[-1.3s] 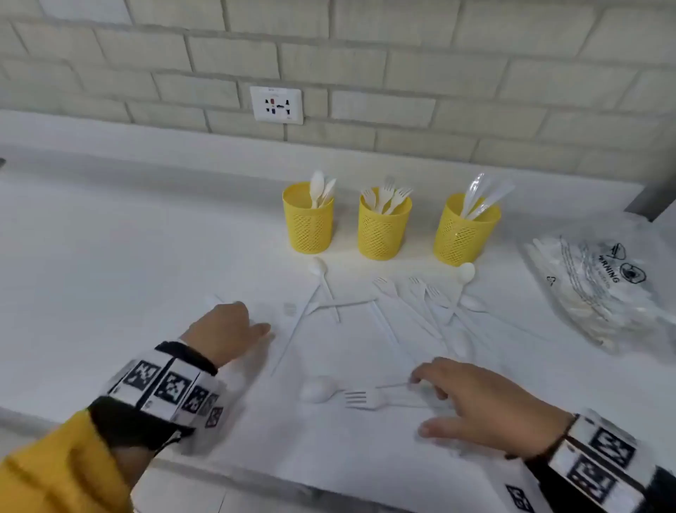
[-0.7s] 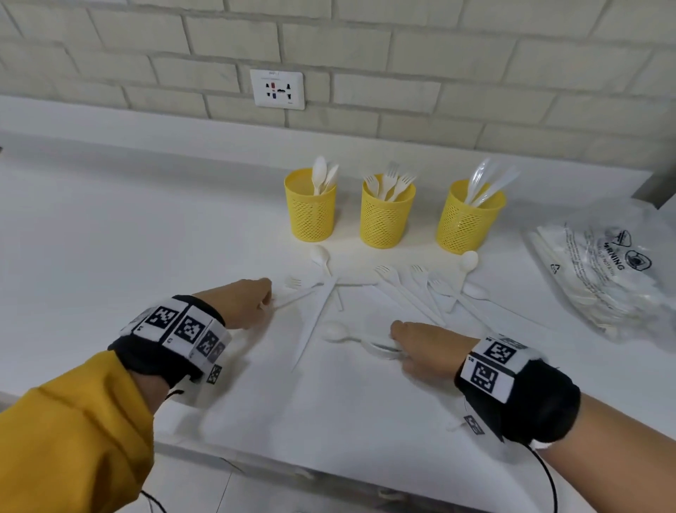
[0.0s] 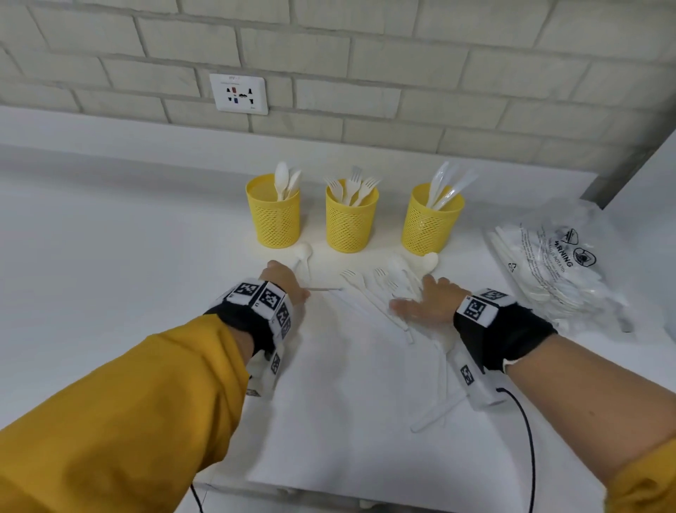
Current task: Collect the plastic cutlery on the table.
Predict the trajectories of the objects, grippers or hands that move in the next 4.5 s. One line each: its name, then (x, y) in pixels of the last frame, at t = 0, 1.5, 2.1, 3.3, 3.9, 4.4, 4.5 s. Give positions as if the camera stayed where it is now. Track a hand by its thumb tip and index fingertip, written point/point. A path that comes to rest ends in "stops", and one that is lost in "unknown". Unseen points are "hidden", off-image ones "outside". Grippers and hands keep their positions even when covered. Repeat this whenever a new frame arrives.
bunch of white plastic cutlery with spoons: hidden (287, 192) (355, 184) (351, 209) (186, 186) (203, 212) (218, 215)
handful of white plastic forks and spoons: (407, 291) (386, 237) hidden hidden hidden hidden hidden
left hand: (306, 293)/(272, 275) (310, 208)/(306, 222) (389, 180)/(397, 193) (378, 200)/(374, 204) (208, 172)/(202, 179) (227, 199)/(223, 206) (242, 198)/(239, 210)
right hand: (390, 304)/(427, 284) (403, 274)/(401, 261) (361, 229)/(353, 192) (430, 419)/(462, 408) (331, 289)/(346, 288) (306, 314)/(312, 313) (323, 299)/(324, 296)

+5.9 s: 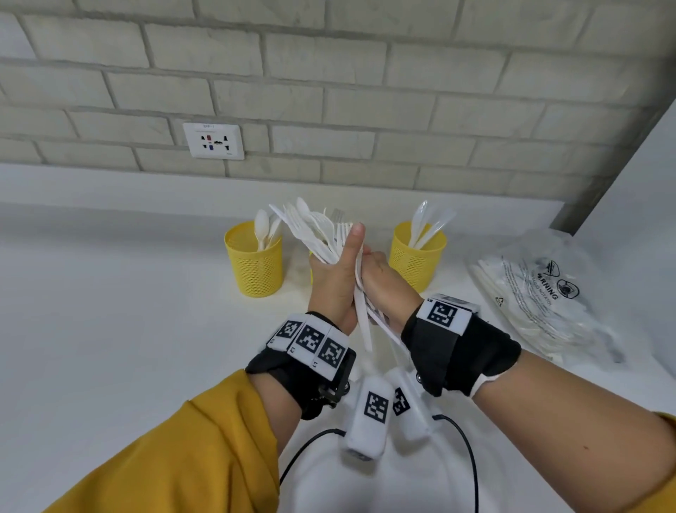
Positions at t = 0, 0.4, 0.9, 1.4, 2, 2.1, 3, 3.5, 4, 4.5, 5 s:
bunch of white plastic cutlery with spoons: (336, 259) (337, 250) (301, 235) (290, 244) (274, 221) (294, 216) (350, 219) (303, 204) (314, 214) (304, 219) (316, 217)
white plastic knife: hidden hidden (362, 298) (372, 301) (429, 239) (425, 201) (386, 74) (487, 192) (437, 249) (422, 252) (383, 255)
white plastic knife: hidden hidden hidden hidden hidden hidden (363, 187) (388, 183) (347, 237) (361, 235) (360, 229)
left hand: (363, 223)/(358, 233) (374, 247)/(358, 237) (339, 233)/(315, 225) (319, 231)/(292, 233) (306, 225)/(280, 212) (327, 232)/(302, 213) (358, 262)/(347, 232) (342, 198)/(332, 207) (355, 210)/(352, 212) (338, 217)/(329, 222) (357, 222)/(349, 225)
right hand: (359, 247)/(352, 266) (362, 258)/(346, 255) (374, 330)/(382, 319) (400, 310)/(396, 312) (434, 271)/(421, 273) (413, 241)/(414, 246) (372, 110)/(376, 132) (444, 181)/(448, 190) (398, 256)/(402, 262) (393, 274)/(400, 280) (371, 274)/(365, 273)

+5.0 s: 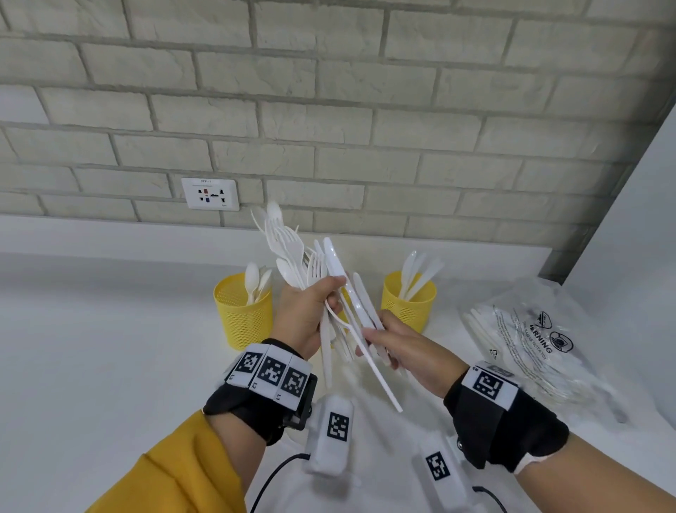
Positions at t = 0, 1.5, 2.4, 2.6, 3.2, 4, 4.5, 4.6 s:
bunch of white plastic cutlery with spoons: (303, 275) (289, 270) (321, 275) (305, 283) (307, 290) (328, 295) (302, 285) (299, 281)
bunch of white plastic forks: hidden (340, 295) (356, 271) (351, 278) (370, 288) (382, 258) (422, 231) (383, 258)
left hand: (343, 279)/(335, 282) (322, 259)/(327, 282) (355, 309)/(342, 282) (333, 295)/(348, 287) (348, 319)/(344, 320) (343, 328)/(352, 305) (320, 310)/(325, 294) (317, 307)/(326, 292)
right hand: (358, 333)/(353, 330) (317, 329)/(328, 319) (336, 288)/(334, 291) (337, 286)/(326, 292) (329, 285)/(335, 302) (355, 260)/(349, 269) (396, 203)/(400, 215) (339, 263)/(350, 265)

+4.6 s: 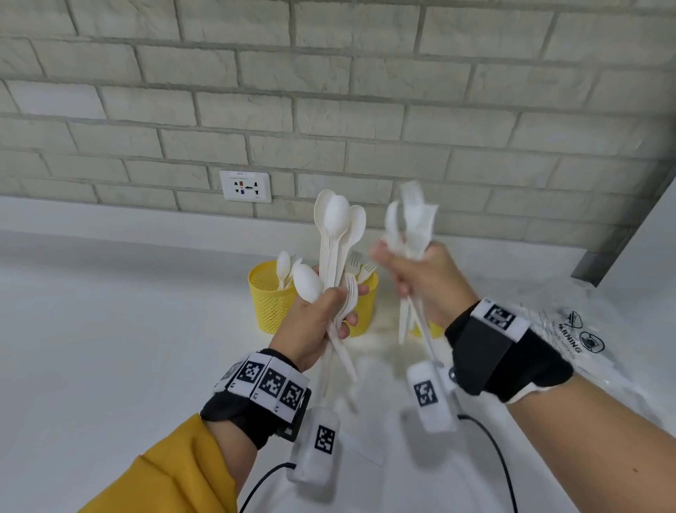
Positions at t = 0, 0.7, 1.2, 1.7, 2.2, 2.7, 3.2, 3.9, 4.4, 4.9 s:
bunch of white plastic cutlery with spoons: (332, 267) (264, 258) (247, 263) (242, 267) (248, 276) (278, 275) (326, 272) (297, 270) (281, 269) (281, 269)
bunch of white plastic forks: (412, 249) (432, 203) (395, 201) (349, 276) stops
white plastic knife: (359, 448) (359, 448) (359, 448) (359, 448) (304, 403) (390, 290) (423, 271) hidden hidden hidden
left hand: (348, 291)/(356, 278) (286, 271)/(293, 262) (270, 275)/(275, 269) (263, 270)/(268, 273) (268, 277)/(279, 298) (314, 297)/(302, 301) (347, 294)/(336, 292) unknown
right hand: (370, 250)/(381, 252) (404, 202)/(407, 208) (360, 190)/(375, 201) (334, 262)/(357, 239) (323, 436)/(325, 417) (402, 302)/(397, 302) (437, 284)/(434, 290) unknown

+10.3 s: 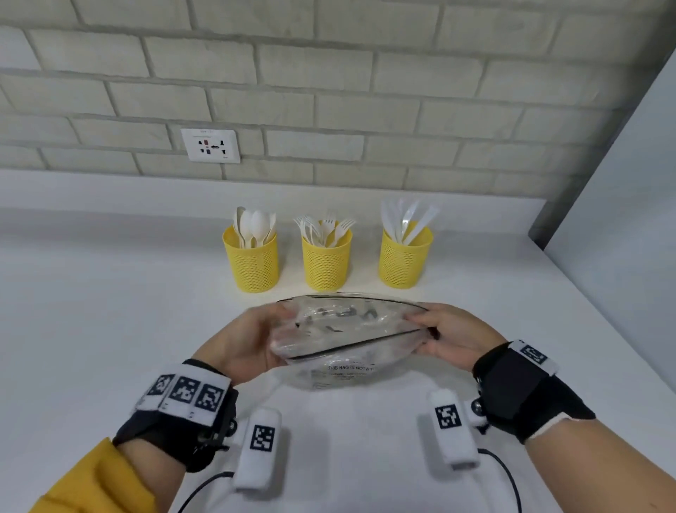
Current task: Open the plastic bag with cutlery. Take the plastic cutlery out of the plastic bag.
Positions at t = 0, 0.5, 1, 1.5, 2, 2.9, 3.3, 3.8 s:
bundle of white plastic knives, spoons and forks: hidden hidden (323, 324) (323, 324) (311, 328) (303, 334) (301, 323) (317, 304)
left hand: (301, 320)/(317, 312) (288, 305)/(301, 299) (308, 319)/(308, 323) (287, 319)/(300, 284) (280, 325)/(289, 281) (281, 330)/(299, 301) (251, 330)/(280, 308) (267, 319)/(306, 285)
right hand: (400, 316)/(385, 308) (383, 317)/(379, 323) (348, 322)/(333, 318) (324, 340)/(330, 310) (324, 369)/(323, 331) (320, 355)/(321, 307) (326, 338)/(323, 322) (346, 327)/(326, 302)

